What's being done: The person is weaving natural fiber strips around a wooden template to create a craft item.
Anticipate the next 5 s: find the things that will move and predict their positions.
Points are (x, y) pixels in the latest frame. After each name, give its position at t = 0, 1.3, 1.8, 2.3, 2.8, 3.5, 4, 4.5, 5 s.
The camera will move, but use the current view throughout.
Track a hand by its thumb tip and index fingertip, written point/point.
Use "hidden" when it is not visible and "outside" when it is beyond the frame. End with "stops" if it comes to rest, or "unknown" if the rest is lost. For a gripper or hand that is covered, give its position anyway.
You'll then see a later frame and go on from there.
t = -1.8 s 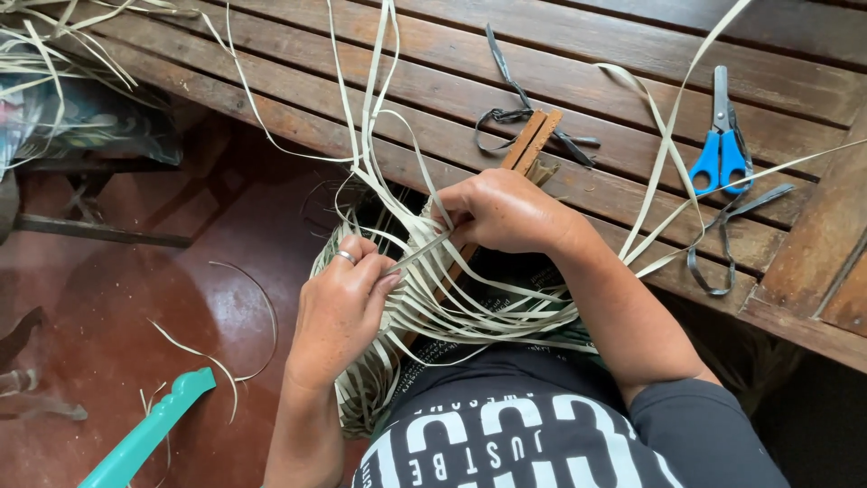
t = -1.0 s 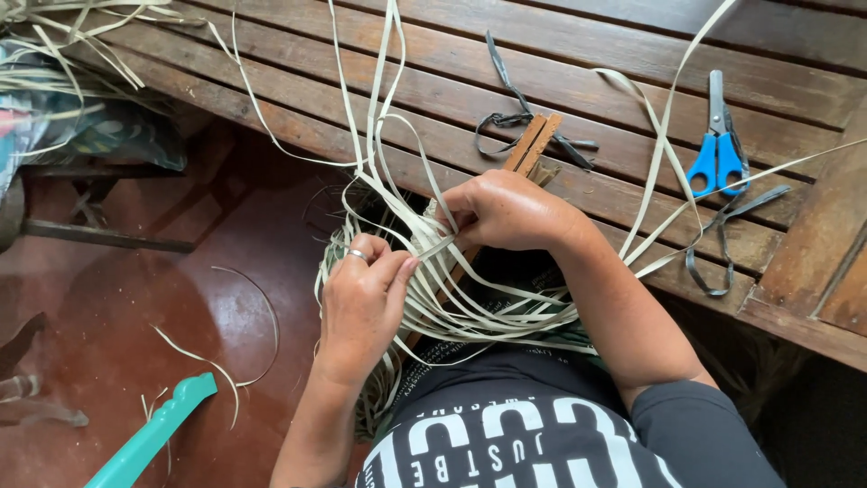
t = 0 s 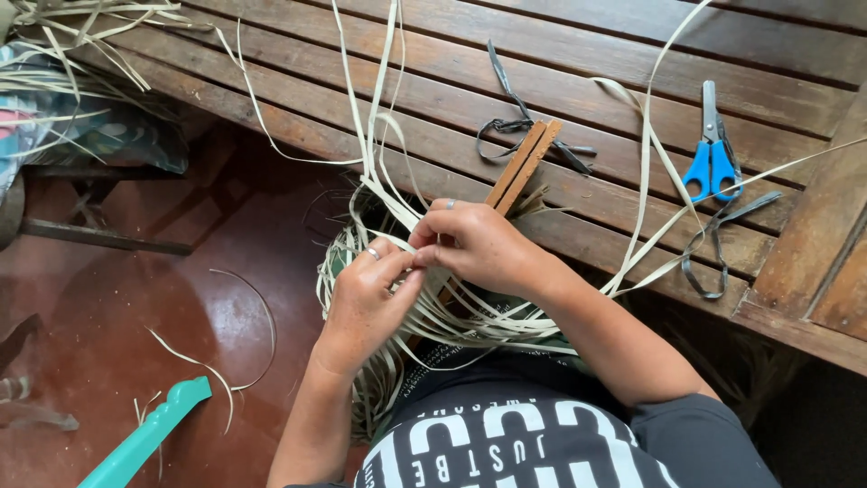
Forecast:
woven fiber strips on wooden template: (428, 287) (426, 275) (426, 273) (433, 265) (433, 257) (433, 249) (432, 256) (452, 258) (391, 274)
left hand: (420, 266)/(419, 268) (421, 270)/(432, 269) (430, 271)/(429, 273) (425, 272)/(417, 266) (439, 258)/(434, 257) (447, 254)/(448, 256) (442, 255)/(443, 258) (449, 251)/(441, 259) (451, 253)/(455, 259)
right hand: (410, 254)/(420, 248) (447, 283)/(445, 285) (451, 294)/(453, 266) (451, 297)/(452, 289) (450, 243)/(447, 244) (427, 238)/(441, 234) (460, 319)/(455, 305) (460, 274)/(464, 280) (446, 248)/(448, 247)

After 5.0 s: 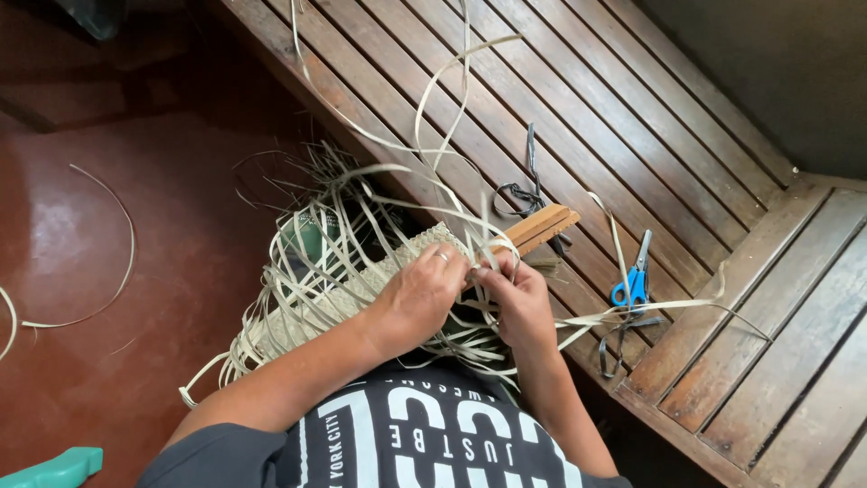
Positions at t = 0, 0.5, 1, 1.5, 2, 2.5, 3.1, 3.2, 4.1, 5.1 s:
woven fiber strips on wooden template: (400, 271) (450, 271) (455, 272) (455, 277) (454, 276) (450, 273) (423, 290) (422, 290) (421, 286) (454, 271)
left hand: (458, 275)/(455, 280) (459, 265)/(451, 271) (460, 269)/(453, 273) (461, 265)/(449, 265) (460, 264)/(453, 265) (461, 259)/(456, 260) (460, 256)/(452, 266) (460, 256)/(451, 263) (464, 254)/(461, 260) (471, 261)/(453, 262)
right hand: (470, 271)/(472, 270) (466, 255)/(473, 250) (465, 313)/(469, 307) (459, 291)/(463, 287) (475, 264)/(477, 261) (485, 253)/(475, 242) (470, 283)/(474, 280) (470, 287)/(477, 285) (472, 275)/(471, 276) (474, 242)/(481, 248)

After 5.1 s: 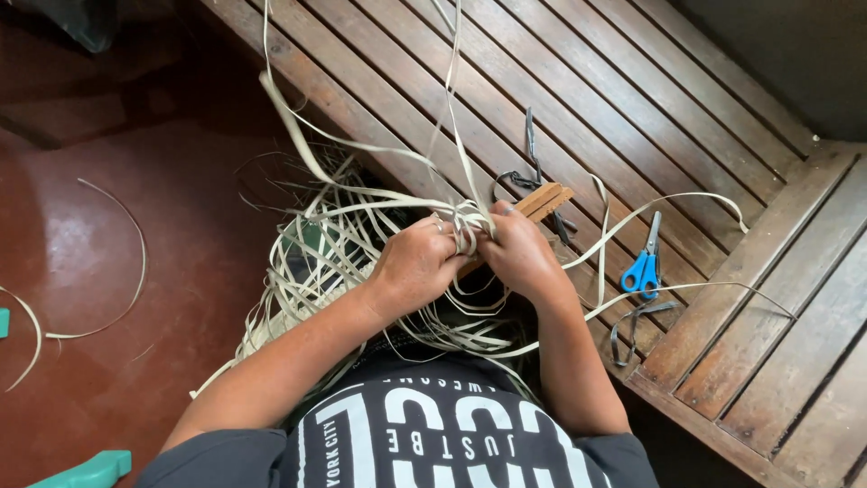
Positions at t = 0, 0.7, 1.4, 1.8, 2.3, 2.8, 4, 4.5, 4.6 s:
woven fiber strips on wooden template: (454, 268) (446, 277) (448, 275) (444, 271) (452, 266) (436, 269) (419, 271) (433, 274) (432, 274)
left hand: (469, 258)/(452, 260) (461, 256)/(460, 265) (465, 246)/(450, 261) (464, 249)/(451, 260) (468, 256)/(455, 254) (463, 237)/(461, 246) (415, 228)/(421, 214) (427, 266)/(428, 268) (422, 269)/(422, 272)
right hand: (473, 238)/(481, 243) (502, 247)/(499, 236) (471, 254)/(479, 245) (474, 241)/(479, 253) (487, 208)/(486, 213) (547, 360)/(521, 348) (522, 291)/(514, 280) (464, 256)/(455, 248) (463, 255)/(454, 246)

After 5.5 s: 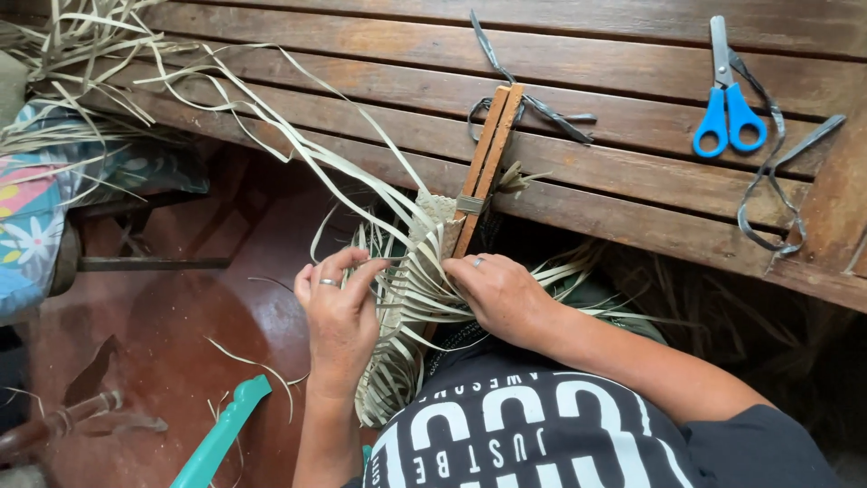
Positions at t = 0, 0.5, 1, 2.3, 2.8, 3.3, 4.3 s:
left hand: (366, 280)/(383, 270) (390, 272)/(393, 269) (382, 267)/(387, 265) (370, 267)/(377, 269) (372, 264)/(383, 258) (385, 277)/(386, 277) (365, 275)/(373, 270)
right hand: (458, 279)/(445, 270) (442, 222)/(441, 229) (428, 237)/(434, 219) (429, 230)/(427, 219) (413, 247)/(425, 227) (423, 252)/(423, 239) (460, 228)/(444, 217)

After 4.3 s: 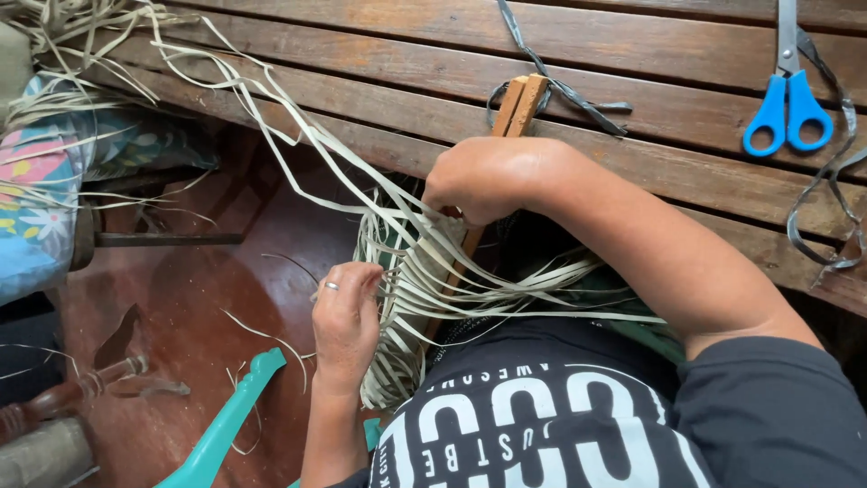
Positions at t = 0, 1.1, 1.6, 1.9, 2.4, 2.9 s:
woven fiber strips on wooden template: (424, 275) (429, 279) (430, 281) (429, 280) (434, 272) (442, 256)
left hand: (373, 275)/(381, 271) (392, 291)/(395, 290) (390, 296)/(393, 300) (390, 297)/(393, 300) (388, 300)/(391, 303) (433, 258)/(421, 263)
right hand: (474, 226)/(457, 213) (434, 260)/(440, 241) (440, 260)/(425, 253) (441, 261)/(434, 246) (466, 225)/(468, 223) (467, 235)/(472, 217)

